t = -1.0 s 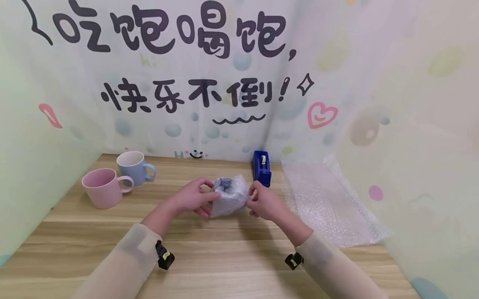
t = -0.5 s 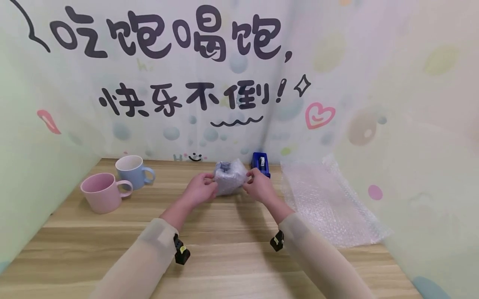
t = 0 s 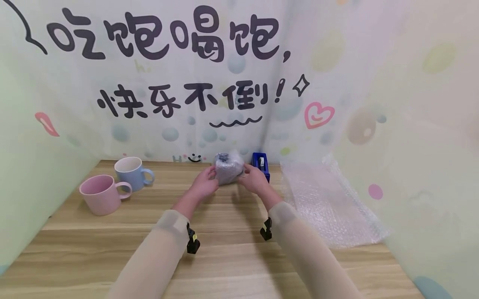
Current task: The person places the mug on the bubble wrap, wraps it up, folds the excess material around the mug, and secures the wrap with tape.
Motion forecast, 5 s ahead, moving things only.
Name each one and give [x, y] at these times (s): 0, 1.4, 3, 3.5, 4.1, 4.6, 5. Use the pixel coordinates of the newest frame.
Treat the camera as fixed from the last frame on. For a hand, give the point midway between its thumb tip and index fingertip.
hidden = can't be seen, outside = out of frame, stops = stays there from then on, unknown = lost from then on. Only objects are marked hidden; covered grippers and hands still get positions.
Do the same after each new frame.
clear bubble wrap sheet: [329, 202] [330, 201] [290, 184] [219, 225] stops
left hand: [216, 173] [203, 198] [199, 200] [159, 195] [184, 229] stops
right hand: [240, 170] [310, 222] [313, 208] [274, 239] [258, 223] stops

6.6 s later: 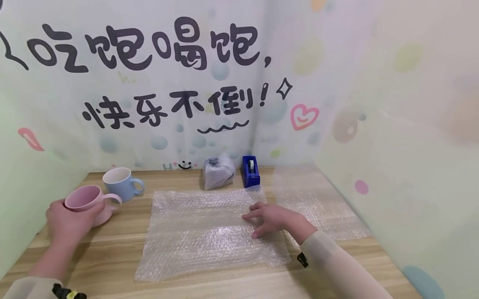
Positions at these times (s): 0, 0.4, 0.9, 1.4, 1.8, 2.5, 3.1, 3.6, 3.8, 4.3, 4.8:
pink mug: [88, 205] [138, 184] [208, 199] [219, 207] stops
left hand: [89, 201] [142, 180] [209, 194] [221, 202] [220, 203] [220, 205] [219, 205] [220, 205] [219, 205] [160, 188] [156, 200]

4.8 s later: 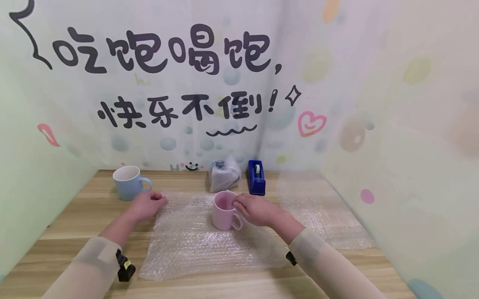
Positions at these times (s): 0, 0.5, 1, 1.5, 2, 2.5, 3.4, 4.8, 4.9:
clear bubble wrap sheet: [213, 236] [220, 238] [224, 239] [224, 238] [226, 239] [233, 238] [229, 238] [227, 219] [227, 220]
left hand: [164, 199] [203, 194] [224, 202] [227, 210] [225, 212] [224, 213] [224, 210] [218, 211] [219, 206]
right hand: [233, 205] [233, 205] [233, 203] [235, 205] [227, 204] [233, 208] [228, 229] [222, 200] [222, 198]

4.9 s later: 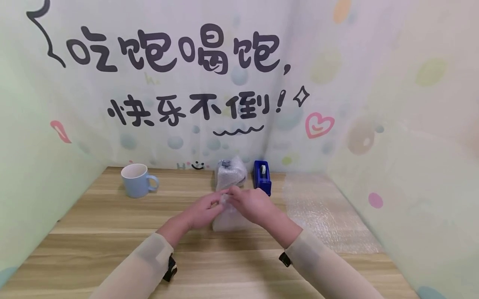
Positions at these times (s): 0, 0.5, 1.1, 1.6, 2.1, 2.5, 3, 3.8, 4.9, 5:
left hand: [225, 206] [225, 195] [227, 199] [229, 216] [231, 215] [226, 209] [232, 205] [233, 210] [233, 208] [234, 204]
right hand: [229, 198] [234, 210] [232, 212] [231, 212] [246, 204] [240, 215] [237, 215] [239, 257] [241, 206] [241, 206]

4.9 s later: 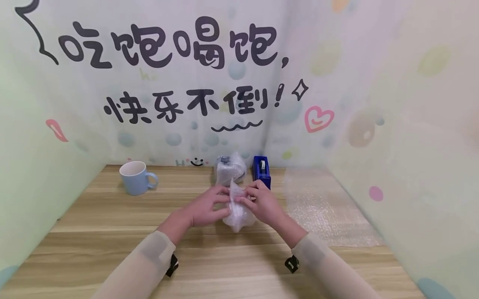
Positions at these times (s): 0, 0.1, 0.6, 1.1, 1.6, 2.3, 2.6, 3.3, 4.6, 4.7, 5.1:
right hand: [240, 202] [240, 202] [237, 202] [237, 211] [236, 210] [266, 173] [264, 175] [263, 172] [261, 177] [262, 178] [258, 183]

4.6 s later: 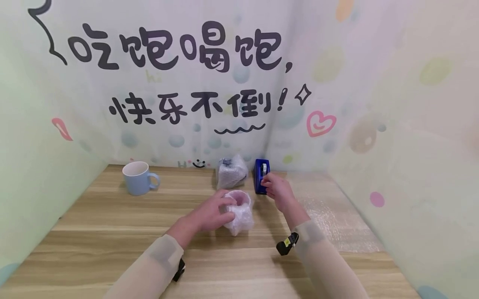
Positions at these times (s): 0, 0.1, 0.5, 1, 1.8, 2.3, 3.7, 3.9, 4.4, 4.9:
strip of clear tape: [264, 174] [264, 174] [262, 179] [263, 202] [262, 186] [262, 191] [240, 194] [240, 193] [240, 197] [240, 199]
right hand: [263, 180] [264, 181] [260, 186] [259, 217] [260, 187] [260, 191] [237, 180] [237, 179] [235, 182] [234, 186]

